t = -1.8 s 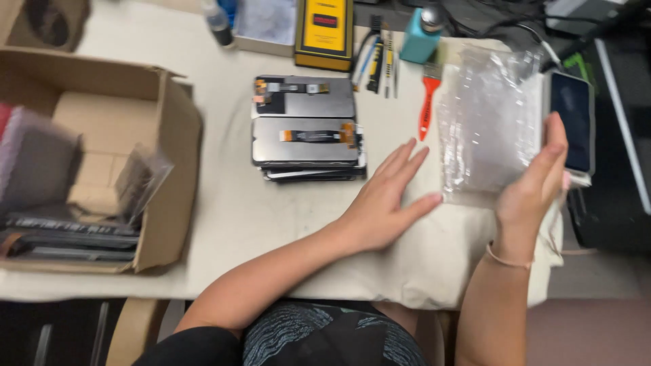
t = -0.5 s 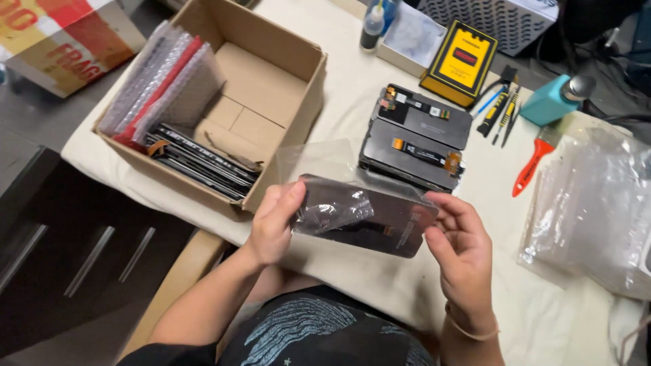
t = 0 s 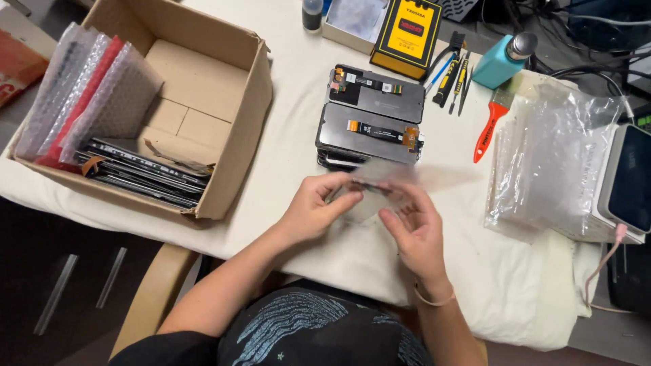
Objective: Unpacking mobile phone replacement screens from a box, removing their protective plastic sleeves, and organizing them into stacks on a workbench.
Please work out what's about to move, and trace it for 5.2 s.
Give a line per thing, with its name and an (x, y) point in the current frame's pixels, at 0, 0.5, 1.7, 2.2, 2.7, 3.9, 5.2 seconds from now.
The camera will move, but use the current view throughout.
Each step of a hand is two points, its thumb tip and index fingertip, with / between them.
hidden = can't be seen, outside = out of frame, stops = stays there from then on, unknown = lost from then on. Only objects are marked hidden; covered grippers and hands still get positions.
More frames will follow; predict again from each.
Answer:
phone screen with silver back and long black flex cable: (372, 186) (365, 215) (349, 211) (355, 214) (355, 215) (354, 212) (370, 223)
clear plastic sleeve: (402, 179) (366, 253) (380, 221) (387, 227) (381, 224) (369, 216) (382, 226)
left hand: (359, 195)/(363, 185) (347, 212)/(355, 206) (337, 208)/(324, 172) (344, 217)/(329, 177) (344, 217)/(328, 177) (346, 216)/(323, 176) (329, 199)/(344, 189)
right hand: (376, 213)/(388, 188) (378, 219)/(379, 213) (444, 233)/(450, 224) (454, 241)/(475, 228) (451, 244)/(466, 232) (412, 241)/(399, 222) (397, 243)/(408, 247)

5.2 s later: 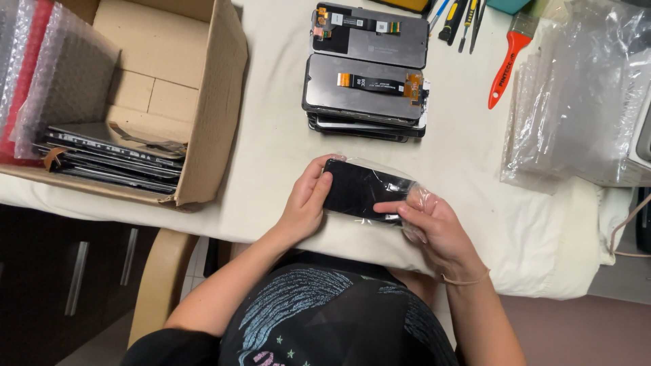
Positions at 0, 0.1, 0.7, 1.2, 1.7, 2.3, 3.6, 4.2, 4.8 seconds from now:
phone screen with silver back and long black flex cable: (370, 191) (369, 190) (368, 189) (371, 190) (375, 193) (361, 189) (489, 166) (426, 136) (404, 163)
clear plastic sleeve: (382, 194) (381, 194) (376, 193) (378, 194) (382, 198) (382, 199) (340, 167) stops
left hand: (322, 169)/(338, 156) (322, 169)/(340, 153) (319, 169)/(344, 159) (322, 164)/(346, 155) (327, 166)/(352, 162) (317, 159)/(328, 178) (323, 170)/(308, 140) (390, 141)/(387, 138) (339, 159)/(331, 172)
right hand: (400, 210)/(413, 214) (400, 207)/(411, 206) (396, 204)/(400, 197) (397, 200)/(388, 208) (407, 210)/(390, 201) (463, 241)/(420, 204) (528, 172)/(563, 173) (471, 148)/(508, 145) (455, 161)/(466, 191)

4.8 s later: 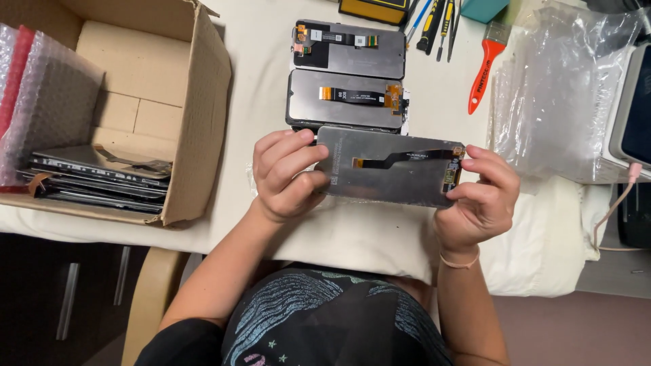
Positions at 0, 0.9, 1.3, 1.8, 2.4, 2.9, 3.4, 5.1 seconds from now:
phone screen with silver back and long black flex cable: (390, 168) (363, 136) (371, 84) (341, 100) stops
clear plastic sleeve: (256, 183) (256, 183) (256, 183) (256, 183) (321, 183) (343, 188) (471, 70) hidden
phone screen with dark gray back: (104, 161) (104, 161) (104, 161) (104, 161) (104, 161) (104, 161) (104, 161) (77, 93)
left hand: (326, 167)/(320, 180) (301, 130)/(297, 113) (288, 92)/(289, 77) (248, 134)/(262, 93) (252, 174)/(250, 194) (279, 198)/(260, 182) (276, 190)/(268, 171) (40, 74)/(38, 104)
right hand: (439, 164)/(452, 192) (416, 140)/(435, 120) (428, 96)/(442, 82) (426, 103)/(411, 93) (392, 160)/(384, 159) (418, 171)/(410, 163) (594, 174)/(587, 158) (510, 161)/(491, 198)

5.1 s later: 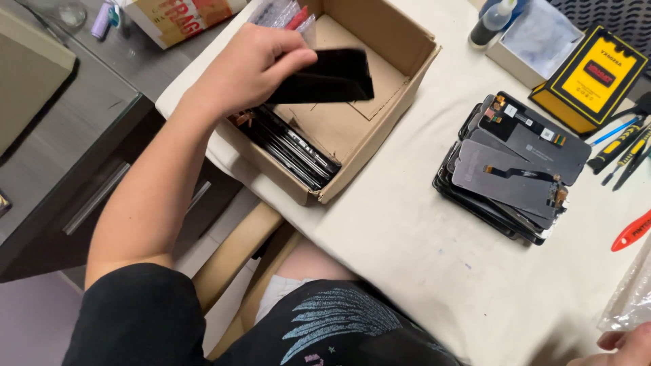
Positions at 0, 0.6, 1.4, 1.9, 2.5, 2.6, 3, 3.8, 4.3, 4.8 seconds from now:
phone screen with silver back and long black flex cable: (506, 178) (506, 178) (506, 178) (511, 192) (506, 187) (504, 194) (508, 192) (515, 186) stops
phone screen with dark gray back: (317, 76) (482, 238) (536, 134) (531, 136) (547, 142) (543, 150) (533, 138) stops
clear bubble wrap pouch with label: (280, 16) (280, 16) (280, 16) (280, 16) (280, 16) (280, 16) (280, 16) (278, 34) (412, 86) (518, 260)
phone screen with barcode sticker and curled orange flex cable: hidden hidden hidden hidden hidden hidden hidden (279, 36) (424, 90) (528, 257)
left hand: (313, 55)/(293, 73) (493, 230)/(488, 221) (499, 137)/(519, 131) (468, 195)/(493, 194) (562, 159)/(560, 102) (562, 164)/(538, 112) (588, 203)/(593, 129) (251, 49)/(242, 50) (400, 129)/(384, 84) (512, 290)/(559, 222)
right hand: outside/(609, 351) (569, 254)/(573, 210) (581, 176)/(571, 165) (509, 221)/(520, 203) (501, 223)/(530, 200) (507, 223)/(530, 201) (501, 214)/(523, 188) (412, 191)/(417, 178) (447, 195)/(468, 158) (560, 287)/(616, 274)

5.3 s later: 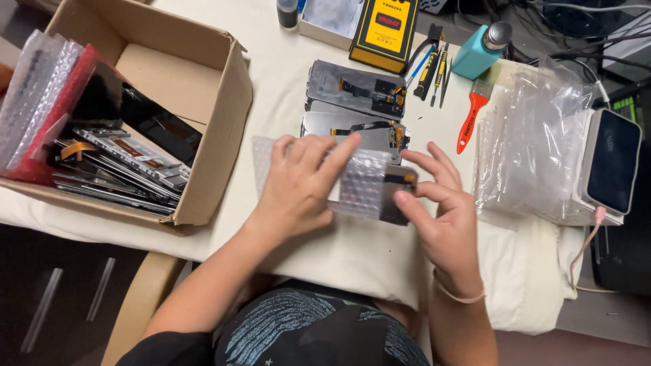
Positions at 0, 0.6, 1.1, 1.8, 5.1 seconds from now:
clear bubble wrap pouch with label: (325, 178) (329, 205) (538, 143) stops
phone screen with barcode sticker and curled orange flex cable: (378, 189) (406, 200) (427, 142) (360, 133) (356, 136)
left hand: (317, 194)/(355, 135) (318, 226)/(350, 166) (350, 194)/(340, 147) (328, 210)/(303, 145) outside
right hand: (397, 193)/(400, 203) (461, 189)/(455, 203) (473, 162)/(464, 167) (398, 140)/(433, 129) (473, 163)/(474, 152)

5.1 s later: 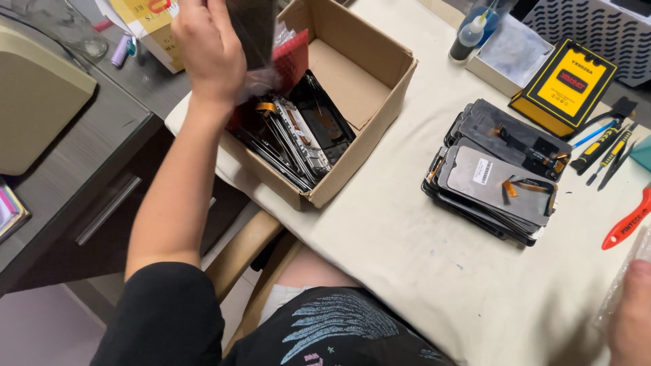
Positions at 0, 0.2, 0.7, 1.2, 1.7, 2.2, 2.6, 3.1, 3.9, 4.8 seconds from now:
phone screen with silver back and white sticker: (252, 30) (305, 48) (503, 255) (496, 256) (493, 264) (517, 281) outside (525, 140) (519, 136) (519, 136)
clear plastic sleeve: (254, 43) (311, 56) (507, 266) (501, 261) (474, 266) (482, 266) (438, 249) (409, 270) (420, 237) outside
left hand: outside/(215, 17) (249, 10)/outside (468, 241)/(494, 206) (490, 250)/(497, 253) (462, 254)/(466, 255) (453, 228)/(453, 223) (402, 193)/(392, 203) (408, 221)/(394, 197) (387, 182)/(383, 201) (368, 210)/(372, 203)
right hand: (642, 264)/(643, 252) (547, 234)/(608, 212) (493, 259)/(498, 255) (516, 268)/(519, 268) (489, 275)/(531, 253) (572, 307)/(587, 301) outside (579, 144)/(595, 133) (504, 291)/(495, 290) outside

